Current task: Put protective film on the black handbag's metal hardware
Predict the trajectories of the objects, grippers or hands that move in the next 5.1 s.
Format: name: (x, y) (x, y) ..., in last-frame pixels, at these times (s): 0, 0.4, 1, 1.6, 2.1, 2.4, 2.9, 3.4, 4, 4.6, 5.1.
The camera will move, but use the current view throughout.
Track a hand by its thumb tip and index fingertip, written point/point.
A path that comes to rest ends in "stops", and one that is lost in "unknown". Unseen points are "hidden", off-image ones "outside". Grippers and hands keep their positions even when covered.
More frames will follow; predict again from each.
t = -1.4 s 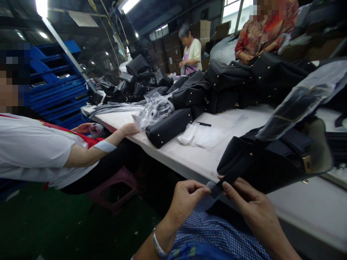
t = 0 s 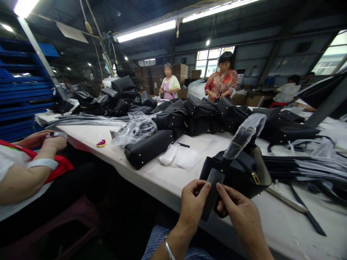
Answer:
black handbag with plastic-wrapped handle: (236, 172) (235, 174) (237, 175) (236, 176) (234, 176) (234, 177) (234, 176) (235, 179) (236, 174) (235, 172) (233, 172)
piece of clear tape: hidden hidden hidden hidden hidden hidden outside (320, 258) (216, 188) hidden hidden
left hand: (210, 182)/(211, 186) (212, 190)/(214, 188) (212, 210)/(217, 204) (219, 200)/(214, 202) (221, 200)/(211, 194) (221, 201)/(211, 195) (219, 201)/(210, 195) (217, 197)/(214, 191) (215, 199)/(216, 195) (214, 197)/(217, 211) (213, 198)/(215, 211)
right hand: (216, 185)/(213, 186) (215, 188)/(213, 190) (217, 188)/(221, 209) (248, 204)/(237, 205) outside outside outside (306, 254)/outside (215, 187)/(217, 201) (211, 194)/(204, 193) (208, 203)/(201, 192)

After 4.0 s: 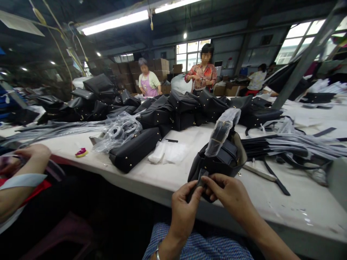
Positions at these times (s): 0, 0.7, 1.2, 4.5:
black handbag with plastic-wrapped handle: (219, 160) (218, 159) (216, 160) (233, 165)
left hand: (202, 187)/(203, 183) (201, 186)/(205, 198) (200, 187)/(204, 198) (179, 156)/(179, 162)
right hand: (201, 176)/(204, 189) (198, 183)/(193, 184) (196, 192)/(190, 183) (201, 193)/(195, 188)

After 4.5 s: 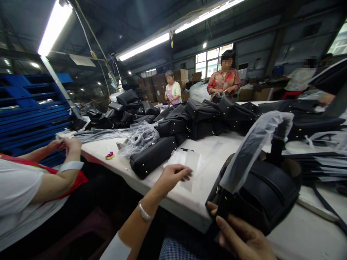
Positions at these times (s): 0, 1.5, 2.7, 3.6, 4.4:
black handbag with plastic-wrapped handle: (259, 189) (245, 192) stops
small clear plastic sleeve: (189, 171) (181, 254) outside outside outside
left hand: (192, 168)/(193, 175) (186, 241)/(187, 247) outside (186, 243)/(192, 254) (194, 251)/(192, 250)
right hand: (215, 216)/(210, 208) (215, 215)/(213, 208) (212, 208)/(211, 201) stops

